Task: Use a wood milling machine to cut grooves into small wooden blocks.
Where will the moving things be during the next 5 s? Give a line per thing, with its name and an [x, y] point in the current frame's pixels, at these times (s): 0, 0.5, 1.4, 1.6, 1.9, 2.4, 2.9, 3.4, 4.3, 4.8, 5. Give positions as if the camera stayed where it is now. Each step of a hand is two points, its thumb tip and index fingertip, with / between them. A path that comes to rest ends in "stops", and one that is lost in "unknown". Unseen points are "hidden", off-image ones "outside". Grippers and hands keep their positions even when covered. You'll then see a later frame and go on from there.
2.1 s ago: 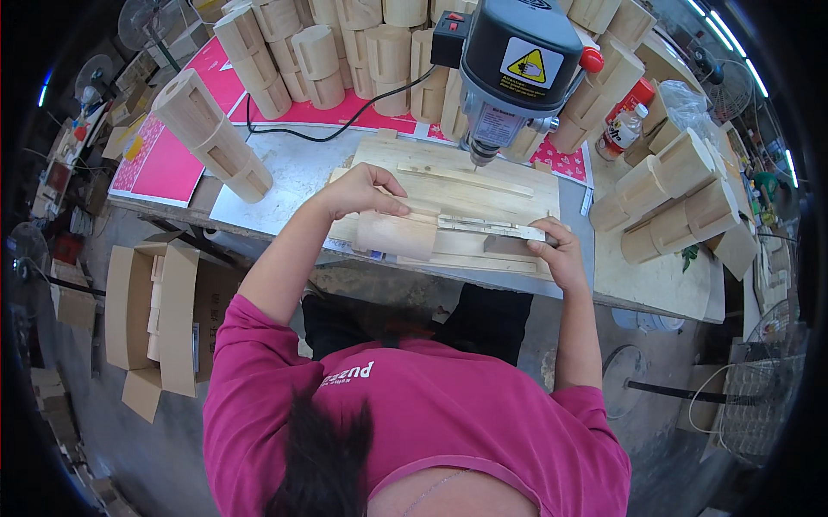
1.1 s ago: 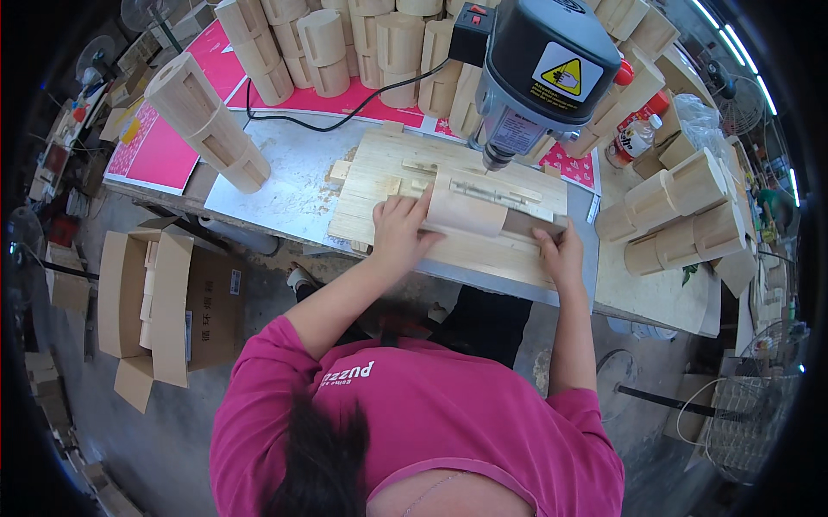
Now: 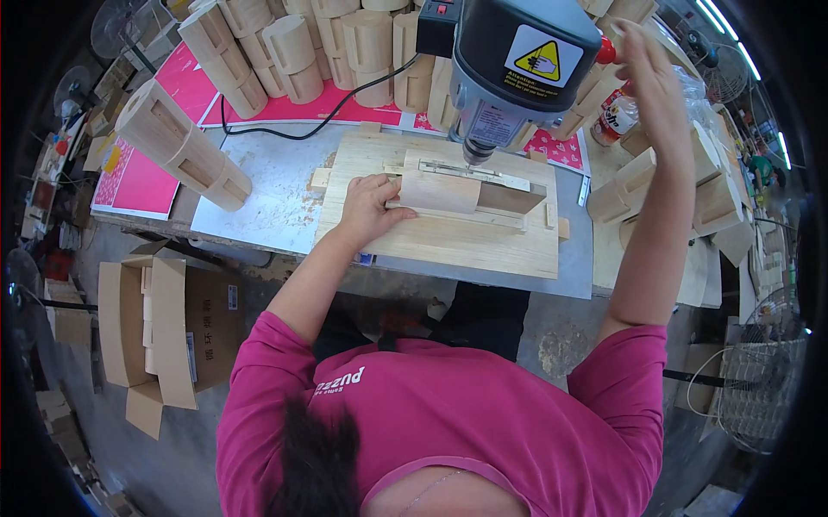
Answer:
grooved wooden cylinder: [440, 186] [442, 185] [471, 189] [470, 188] [468, 189] [465, 187] [474, 188] [355, 244] [380, 242] [439, 245] [447, 222]
wood and metal drilling jig: [483, 199] [485, 198] [512, 204] [510, 204] [509, 205] [506, 203] [517, 207] [464, 274] [471, 262] [486, 257] [491, 242]
drill press feed lever with red knob: [604, 52] [574, 177] [604, 46] [625, 90] [562, 185] [603, 144] [604, 53] stops
left hand: [412, 216]/[409, 191] [412, 217]/[412, 185] [441, 217]/[435, 192] [441, 220]/[435, 187] [440, 219]/[434, 198] [438, 219]/[432, 189] [448, 216]/[445, 186] [329, 244]/[317, 245] [348, 213]/[352, 232] [413, 223]/[408, 231] [416, 242]/[406, 211]
right hand: [622, 38]/[610, 28] [566, 169]/[565, 169] [594, 24]/[592, 33] [604, 71]/[603, 90] [553, 181]/[547, 180] [584, 114]/[587, 115] [544, 168]/[548, 147] [512, 256]/[509, 246] [533, 266]/[535, 247] [516, 253]/[517, 236] [516, 241]/[525, 221]

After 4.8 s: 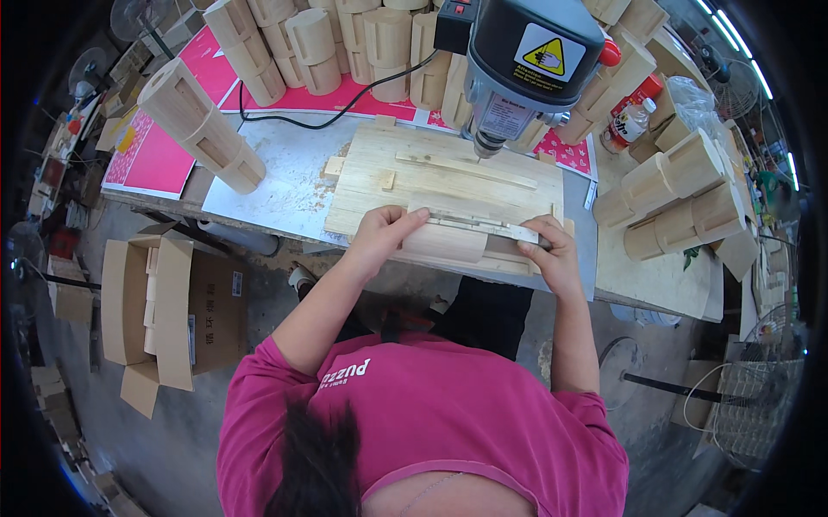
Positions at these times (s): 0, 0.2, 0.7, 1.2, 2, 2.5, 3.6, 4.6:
grooved wooden cylinder: [445, 237] [454, 214] [459, 181] [451, 183] [449, 182] [462, 186] [476, 186] [419, 238]
wood and metal drilling jig: [490, 251] [496, 237] [500, 200] [492, 199] [490, 198] [502, 201] [514, 201] [475, 265]
drill press feed lever with red knob: [608, 54] [608, 54] [608, 54] [608, 54] [555, 184] [629, 78] [551, 184] [609, 55]
left hand: [421, 213]/[415, 222] [423, 232]/[415, 202] [428, 209]/[425, 171] [422, 209]/[418, 185] [420, 211]/[420, 178] [429, 211]/[427, 181] [444, 214]/[442, 182] [381, 260]/[372, 240]
right hand: [520, 248]/[521, 232] [521, 237]/[530, 218] [519, 198]/[539, 183] [600, 112]/[609, 94] [544, 189]/[542, 179] [601, 63]/[603, 79] [536, 186]/[537, 183] [512, 250]/[513, 240]

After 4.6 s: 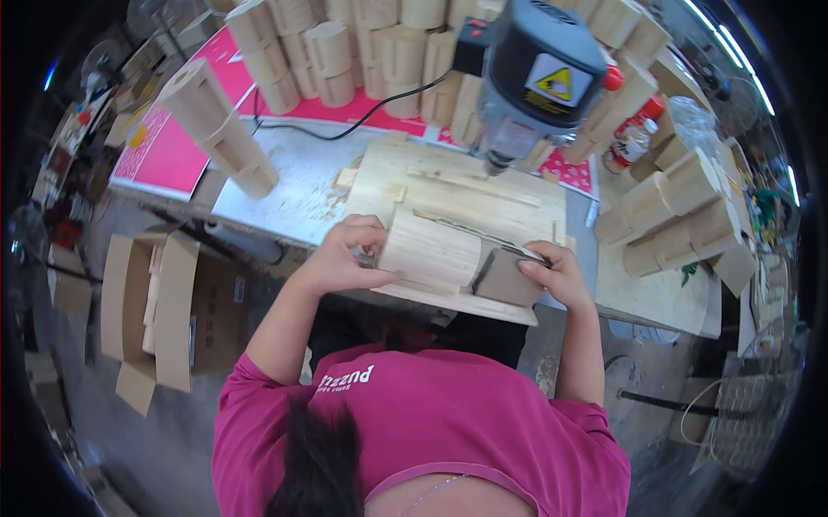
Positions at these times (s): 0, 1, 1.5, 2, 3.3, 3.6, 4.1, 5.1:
grooved wooden cylinder: [431, 251] [421, 269] [484, 227] [462, 200] [460, 200] [487, 205] stops
wood and metal drilling jig: [481, 279] [473, 284] [522, 248] [501, 215] [500, 215] [526, 222] stops
drill press feed lever with red knob: [612, 79] [612, 79] [612, 79] [612, 79] [571, 203] [628, 86] [574, 201] [617, 83]
left hand: [393, 270]/[385, 251] [388, 255]/[389, 259] [446, 253]/[448, 215] [429, 224]/[430, 193] [427, 224]/[428, 196] [455, 228]/[454, 201] [453, 227]/[454, 200] [459, 229]/[454, 200]
right hand: [518, 265]/[519, 256] [498, 281]/[500, 260] [540, 243]/[549, 227] [523, 213]/[534, 192] [565, 203]/[558, 201] [613, 60]/[614, 62] [566, 200]/[559, 196] [548, 194]/[553, 179]

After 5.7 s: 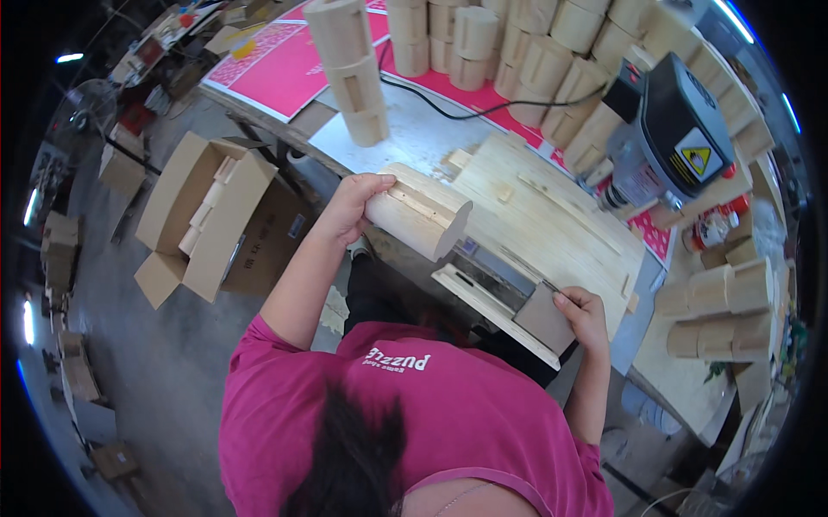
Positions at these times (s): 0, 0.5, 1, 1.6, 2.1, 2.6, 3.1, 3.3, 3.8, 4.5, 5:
grooved wooden cylinder: [417, 212] outside outside outside outside stops
wood and metal drilling jig: [512, 301] [513, 304] [512, 302] [512, 302] [510, 302] [512, 303] [514, 302] [509, 298] [517, 301] [535, 298] [556, 288]
grooved wooden cylinder: [475, 32] [475, 32] [475, 32] [475, 32] [475, 32] [475, 32] [475, 32] [475, 32] [473, 32] [497, 170] [506, 246]
left hand: [390, 177]/[395, 187] outside outside outside outside [379, 111]/[330, 81] [448, 97]/[435, 68] [481, 58]/[464, 32] [492, 40]/[453, 20] [475, 197]/[519, 137] [484, 261]/[528, 221]
right hand: [556, 296]/[555, 300] [554, 295]/[554, 297] [550, 299]/[552, 298] [550, 297]/[552, 298] [550, 298]/[552, 299] [550, 299]/[552, 300] [552, 299]/[552, 299] [553, 298]/[552, 298] [555, 303]/[553, 301] [578, 327]/[587, 307] [592, 307]/[603, 290]

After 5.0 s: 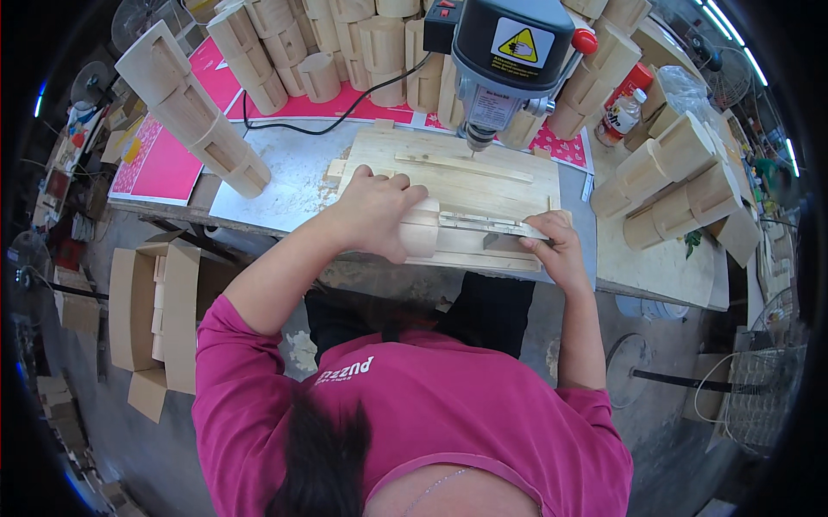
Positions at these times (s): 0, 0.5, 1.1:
wood and metal drilling jig: [476, 243] [483, 240] [497, 192]
grooved wooden cylinder: [404, 227] [430, 218] [455, 173]
left hand: [389, 251]/[416, 196] [424, 244]/[406, 185] [436, 213]/[423, 169]
right hand: [521, 244]/[525, 223] [534, 241]/[546, 215] [525, 194]/[545, 184]

